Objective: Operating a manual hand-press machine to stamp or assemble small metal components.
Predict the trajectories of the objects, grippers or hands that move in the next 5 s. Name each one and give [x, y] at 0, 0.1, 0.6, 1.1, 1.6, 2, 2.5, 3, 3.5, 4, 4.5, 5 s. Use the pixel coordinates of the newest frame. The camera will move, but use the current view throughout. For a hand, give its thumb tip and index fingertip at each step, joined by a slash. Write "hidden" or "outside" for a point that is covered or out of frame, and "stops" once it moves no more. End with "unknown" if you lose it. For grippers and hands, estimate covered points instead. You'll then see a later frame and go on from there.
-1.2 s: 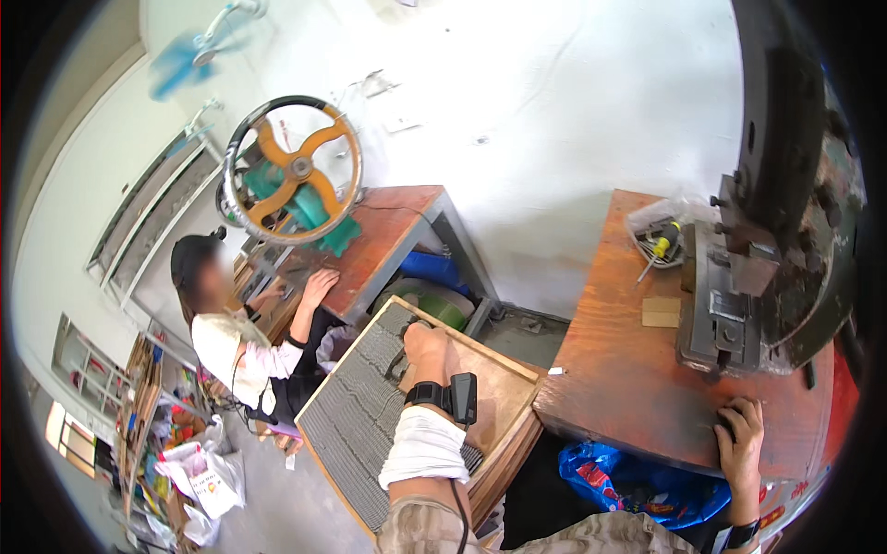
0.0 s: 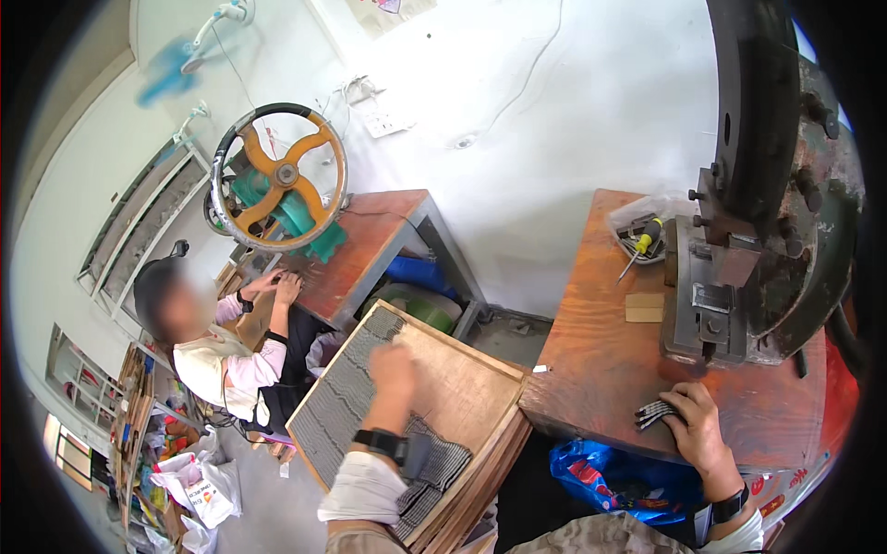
stack of grey metal pins: hidden hidden [393, 361] [388, 353] [383, 357] [616, 373] [653, 401] [656, 400] [654, 392] [651, 385] [651, 387] [661, 306]
left hand: [432, 362]/[423, 356] [394, 376]/[385, 370] [393, 371]/[389, 369] [389, 372]/[380, 367] [387, 367]/[370, 367] [606, 392]/[597, 375] [640, 432]/[655, 376] [642, 421]/[655, 368] [650, 411]/[649, 362] [645, 407]/[645, 367] [643, 411]/[644, 378] [667, 319]/[644, 294]
right hand: [669, 420]/[671, 397] [671, 420]/[672, 397] [672, 421]/[672, 398] [672, 421]/[673, 398] [666, 424]/[669, 398] [652, 434]/[650, 414] [653, 426]/[660, 365] [647, 430]/[665, 368] [667, 413]/[690, 366] [663, 408]/[678, 383] [669, 404]/[682, 384] [674, 417]/[684, 397]

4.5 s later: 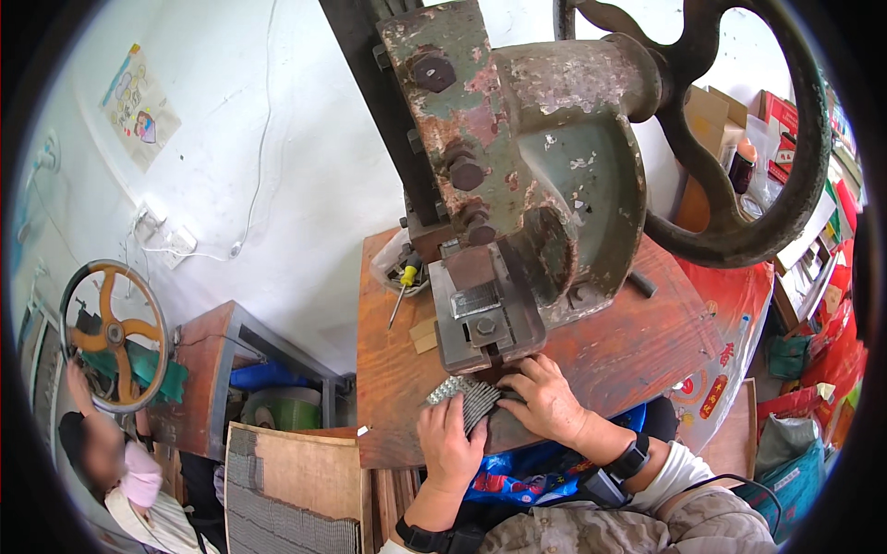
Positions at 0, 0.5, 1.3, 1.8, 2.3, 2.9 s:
stack of grey metal pins: [475, 399] [434, 332] [479, 299] [477, 297] [482, 297] [486, 294]
left hand: [482, 421]/[461, 396] [444, 342]/[414, 329] [455, 296]/[454, 274] [455, 297]/[455, 273] [461, 295]/[456, 269] [460, 298]/[464, 266]
right hand: [503, 403]/[503, 382] [517, 410]/[515, 390] [515, 330]/[522, 308] [497, 312]/[513, 286] [502, 300]/[499, 263] [487, 325]/[488, 254]

